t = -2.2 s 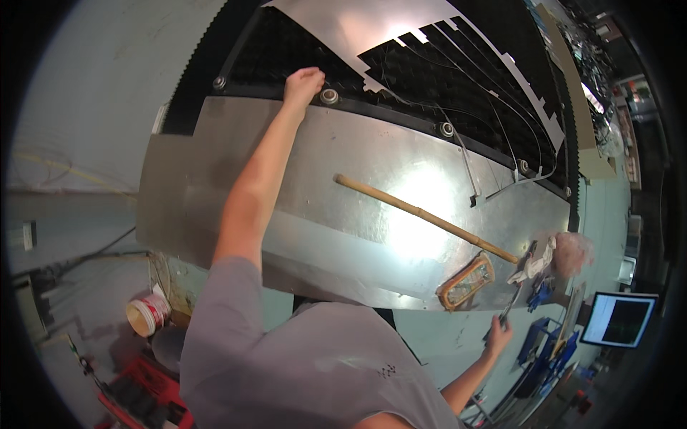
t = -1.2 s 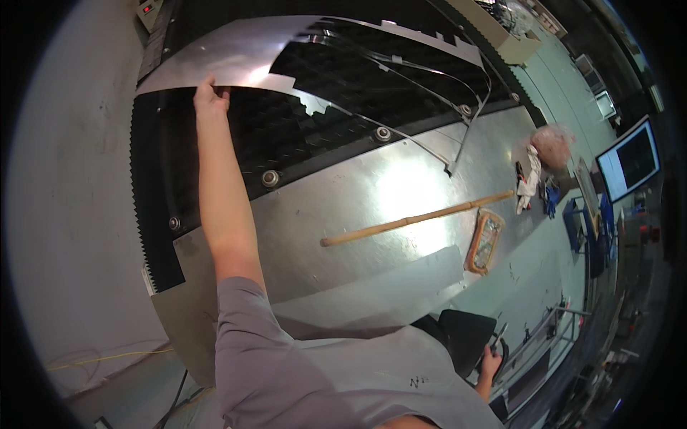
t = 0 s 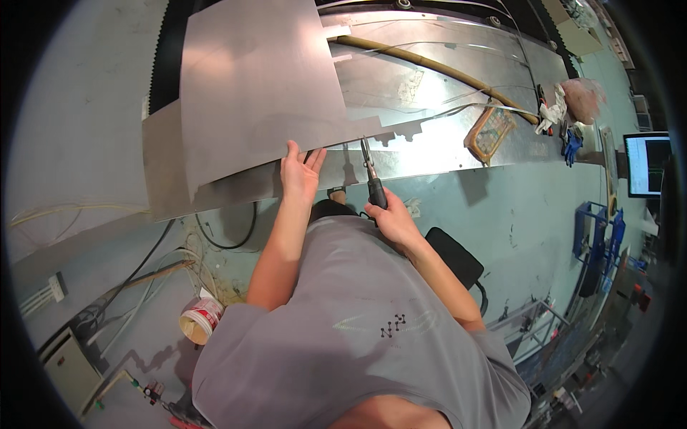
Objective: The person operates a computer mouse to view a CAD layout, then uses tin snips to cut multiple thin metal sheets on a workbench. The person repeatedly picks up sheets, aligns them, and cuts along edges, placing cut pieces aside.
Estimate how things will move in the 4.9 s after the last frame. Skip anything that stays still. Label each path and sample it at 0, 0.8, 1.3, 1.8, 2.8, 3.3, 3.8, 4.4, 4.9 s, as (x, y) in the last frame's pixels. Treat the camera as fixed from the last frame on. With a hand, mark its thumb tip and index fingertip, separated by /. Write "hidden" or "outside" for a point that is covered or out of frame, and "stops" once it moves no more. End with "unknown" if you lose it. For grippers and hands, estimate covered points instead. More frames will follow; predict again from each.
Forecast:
black-handled tin snips: (372, 180) (369, 167) (366, 167) (367, 167) (367, 163) (370, 171) (392, 184) (367, 176) (357, 153)
large thin metal sheet with cut-out strips: (266, 86) (260, 95) (259, 91) (256, 97) (257, 103) (257, 105) (248, 96) stops
left hand: (288, 139)/(300, 136) (338, 140)/(338, 142) (343, 136)/(341, 136) (344, 135)/(342, 133) (343, 133)/(342, 133) (339, 135)/(341, 135) (346, 166)/(354, 158) (347, 149)/(354, 141) (363, 147)/(375, 155)
right hand: (364, 203)/(366, 198) (357, 198)/(363, 186) (356, 199)/(357, 188) (357, 201)/(362, 185) (359, 200)/(358, 186) (363, 205)/(365, 193) (378, 241)/(375, 193) (350, 232)/(368, 177) (362, 197)/(372, 166)

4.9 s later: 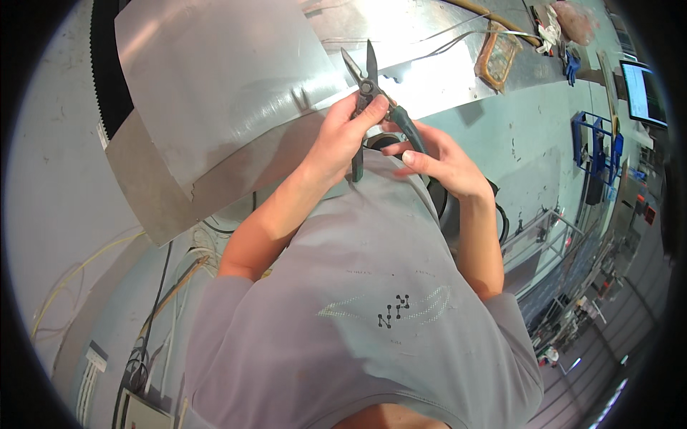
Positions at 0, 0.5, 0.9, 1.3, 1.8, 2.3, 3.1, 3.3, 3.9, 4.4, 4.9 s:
black-handled tin snips: (375, 105) (386, 107) (387, 117) (378, 122) (381, 122) (366, 114) (360, 106) (360, 105) (361, 105) (368, 91) (342, 69)
large thin metal sheet with cut-out strips: (220, 73) (220, 73) (220, 73) (220, 73) (225, 108) (225, 106) (221, 105) (219, 103) (216, 91) (196, 69) (173, 64)
left hand: (382, 97)/(394, 103) (367, 97)/(355, 83) (335, 104)/(325, 76) (331, 96)/(322, 68) (334, 89)/(332, 67) (322, 84)/(327, 70) (326, 93)/(329, 78) (325, 92)/(329, 78) (325, 96)/(330, 82) (320, 98)/(325, 81) (320, 101)/(325, 82)
right hand: (398, 157)/(391, 115) (372, 151)/(371, 123) (387, 152)/(384, 142) (385, 154)/(382, 149) (390, 155)/(384, 146) (366, 148)/(363, 140) (360, 145)/(358, 140) (362, 147)/(358, 140) (357, 137)/(361, 142) (364, 125)/(370, 126) (342, 65)/(348, 100)

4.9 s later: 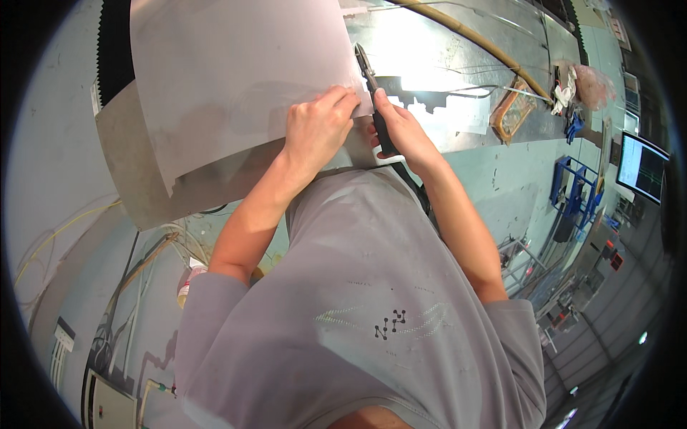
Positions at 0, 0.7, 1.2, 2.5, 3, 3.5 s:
black-handled tin snips: (374, 91) (400, 87) (380, 53) (374, 38) (403, 20) (384, 1)
large thin metal sheet with cut-out strips: (242, 73) (241, 67) (237, 62) (236, 57) (231, 45) (229, 37)
right hand: (376, 90)/(369, 122) (400, 90)/(387, 106) (369, 52)/(370, 75) (364, 37)/(364, 57) (396, 9)/(394, 35) outside/(377, 14)

